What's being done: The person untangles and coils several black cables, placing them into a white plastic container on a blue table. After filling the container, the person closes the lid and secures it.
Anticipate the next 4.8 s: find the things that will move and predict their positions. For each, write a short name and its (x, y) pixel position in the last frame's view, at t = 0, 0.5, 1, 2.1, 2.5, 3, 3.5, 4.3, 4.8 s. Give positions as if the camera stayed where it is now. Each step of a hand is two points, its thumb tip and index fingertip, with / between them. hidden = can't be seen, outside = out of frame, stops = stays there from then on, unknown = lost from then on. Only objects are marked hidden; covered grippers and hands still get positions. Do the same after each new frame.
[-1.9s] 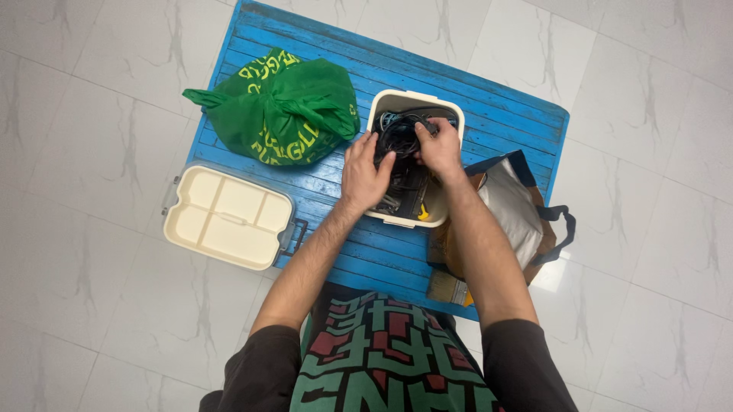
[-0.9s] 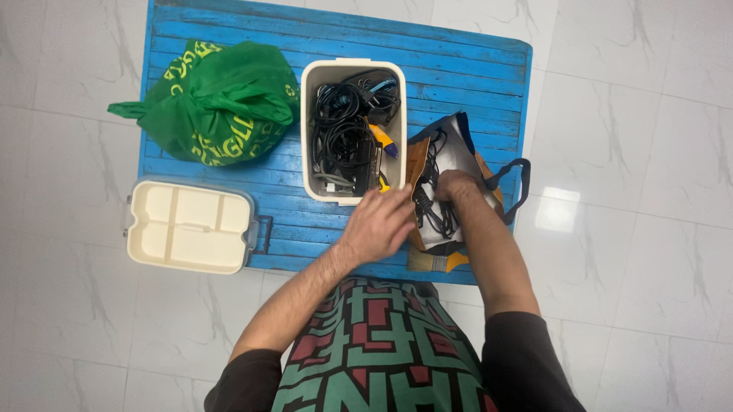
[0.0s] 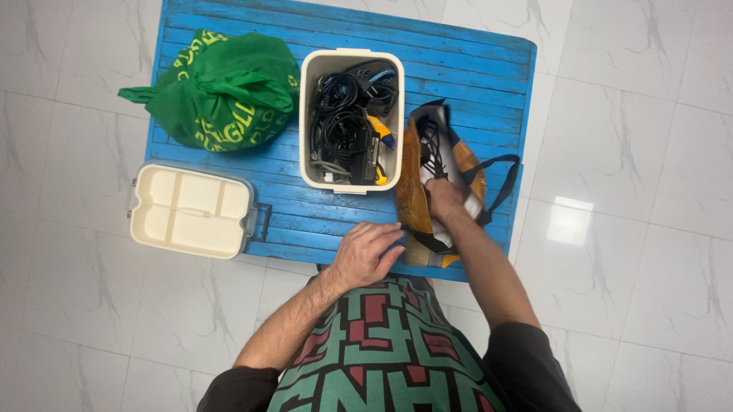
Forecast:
long wrapped black cable bundle: (436, 172) (450, 239) (379, 245) (381, 281) (402, 308) (415, 311) (391, 238) (352, 207) (340, 246)
left hand: (398, 251)/(397, 235) (416, 247)/(426, 226) (377, 252)/(400, 254) (363, 311)/(367, 268) (393, 303)/(404, 277) (392, 282)/(389, 284) (370, 231)/(373, 251) (341, 214)/(361, 222) (343, 222)/(349, 259)
right hand: (422, 200)/(429, 195) (442, 264)/(453, 242) (407, 254)/(415, 232) (390, 294)/(403, 265) (413, 326)/(423, 300) (448, 335)/(450, 311) (460, 279)/(468, 259) (351, 280)/(357, 249) (368, 239)/(372, 236)

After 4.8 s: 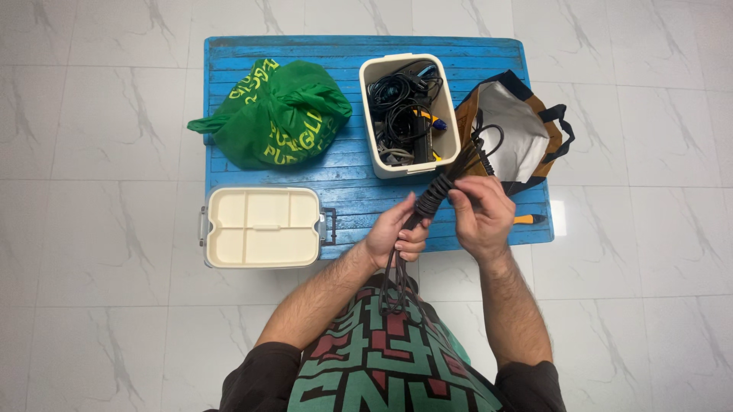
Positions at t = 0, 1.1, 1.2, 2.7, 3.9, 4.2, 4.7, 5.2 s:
long wrapped black cable bundle: (429, 200) (445, 199) (447, 199) (442, 248) (409, 147) (420, 227) (455, 215) (440, 257)
left hand: (409, 193)/(424, 224) (425, 222)/(429, 217) (429, 222)/(431, 211) (424, 244)/(425, 239) (392, 162)/(392, 162) (397, 219)/(390, 219) (415, 208)/(422, 214) (411, 235)/(413, 242)
right hand: (453, 190)/(459, 184) (436, 210)/(439, 191) (442, 206)/(440, 192) (475, 233)/(459, 220) (461, 239)/(464, 233) (511, 209)/(514, 204) (455, 256)/(455, 213) (479, 209)/(465, 206)

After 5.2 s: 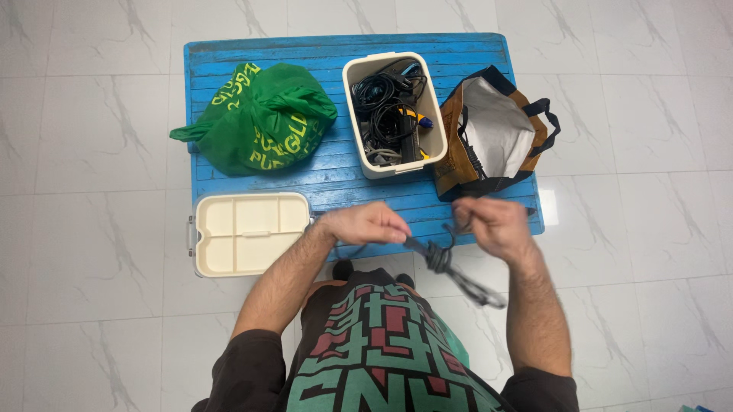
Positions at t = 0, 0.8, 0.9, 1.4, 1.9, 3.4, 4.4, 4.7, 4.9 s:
long wrapped black cable bundle: (434, 256) (405, 169) (406, 154) (400, 175) (454, 217) (377, 185) (424, 244) (418, 222) (426, 209)
left hand: (404, 235)/(406, 242) (384, 185)/(375, 184) (385, 170)/(385, 171) (380, 189)/(371, 189) (412, 213)/(417, 219) (370, 166)/(380, 182) (412, 245)/(411, 235) (403, 226)/(395, 222) (404, 214)/(388, 215)
right hand: (471, 207)/(457, 204) (488, 241)/(483, 230) (439, 261)/(440, 256) (530, 214)/(536, 211) (501, 266)/(498, 231) (421, 263)/(415, 253) (470, 247)/(438, 219) (437, 240)/(447, 228) (448, 227)/(482, 221)

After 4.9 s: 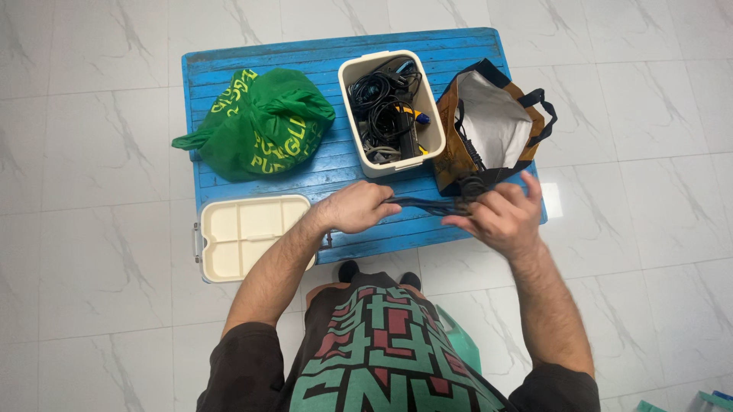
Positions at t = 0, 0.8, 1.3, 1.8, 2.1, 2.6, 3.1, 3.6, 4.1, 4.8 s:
long wrapped black cable bundle: (421, 205) (435, 171) (446, 200) (438, 201) (430, 199) (454, 199) (449, 194) (462, 195) (461, 194) (443, 236)
left hand: (400, 211)/(385, 213) (417, 186)/(411, 200) (420, 223)/(412, 229) (407, 227)/(387, 231) (396, 241)/(388, 236) (466, 220)/(455, 211) (426, 173)/(415, 203) (445, 191)/(436, 218) (444, 196)/(434, 221) (455, 226)/(439, 233)
right hand: (443, 221)/(477, 213) (443, 218)/(492, 176) (486, 157)/(499, 163) (476, 173)/(503, 184) (488, 185)/(486, 175) (477, 160)/(471, 143) (506, 218)/(493, 194) (494, 202)/(493, 176) (481, 198)/(492, 164) (455, 230)/(450, 189)

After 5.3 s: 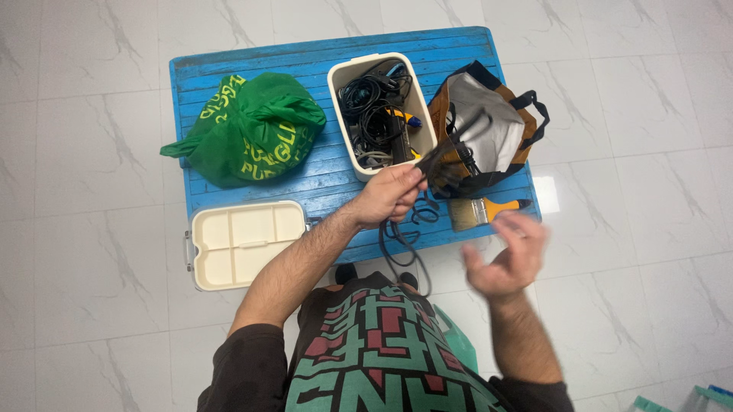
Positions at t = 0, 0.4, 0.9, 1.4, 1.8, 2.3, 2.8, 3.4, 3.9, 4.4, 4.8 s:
long wrapped black cable bundle: (427, 167) (409, 152) (368, 145) (381, 148) (446, 188) (403, 185) (440, 222) (404, 175) (439, 218) (390, 145) (448, 233)
left hand: (418, 172)/(422, 191) (394, 151)/(410, 169) (365, 137)/(383, 141) (385, 143)/(403, 141) (432, 188)/(434, 212) (406, 195)/(395, 204) (441, 236)/(432, 225) (404, 181)/(388, 185) (423, 229)/(416, 218) (389, 152)/(378, 146) (434, 237)/(421, 224)
right hand: (458, 241)/(492, 215) (416, 245)/(415, 225) (415, 233)/(410, 220) (389, 224)/(395, 225) (471, 232)/(484, 160) (497, 225)/(488, 207) (422, 204)/(422, 201) (475, 232)/(461, 224) (432, 165)/(423, 167) (433, 248)/(440, 240) (507, 115)/(522, 107)

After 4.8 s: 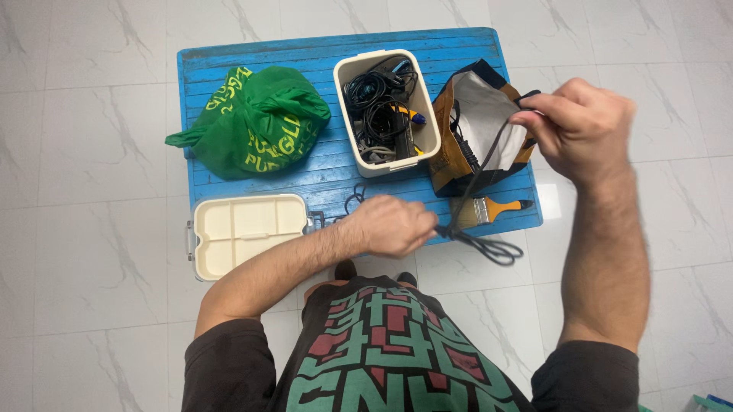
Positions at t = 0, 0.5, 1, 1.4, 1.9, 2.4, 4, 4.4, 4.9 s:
long wrapped black cable bundle: (447, 232) (426, 187) (431, 185) (450, 220) (391, 133) (440, 218) (407, 162) (428, 176) (426, 156)
left hand: (432, 236)/(420, 224) (415, 199)/(412, 186) (414, 189)/(416, 178) (428, 229)/(429, 212) (384, 140)/(378, 129) (418, 219)/(412, 207) (371, 180)/(366, 142) (402, 180)/(411, 163) (391, 183)/(394, 168)
right hand: (508, 116)/(523, 109) (426, 199)/(416, 198) (530, 183)/(514, 177) (471, 129)/(469, 122) (436, 271)/(429, 237) (528, 76)/(541, 71) (395, 206)/(393, 207) (409, 203)/(398, 178) (416, 162)/(409, 180)

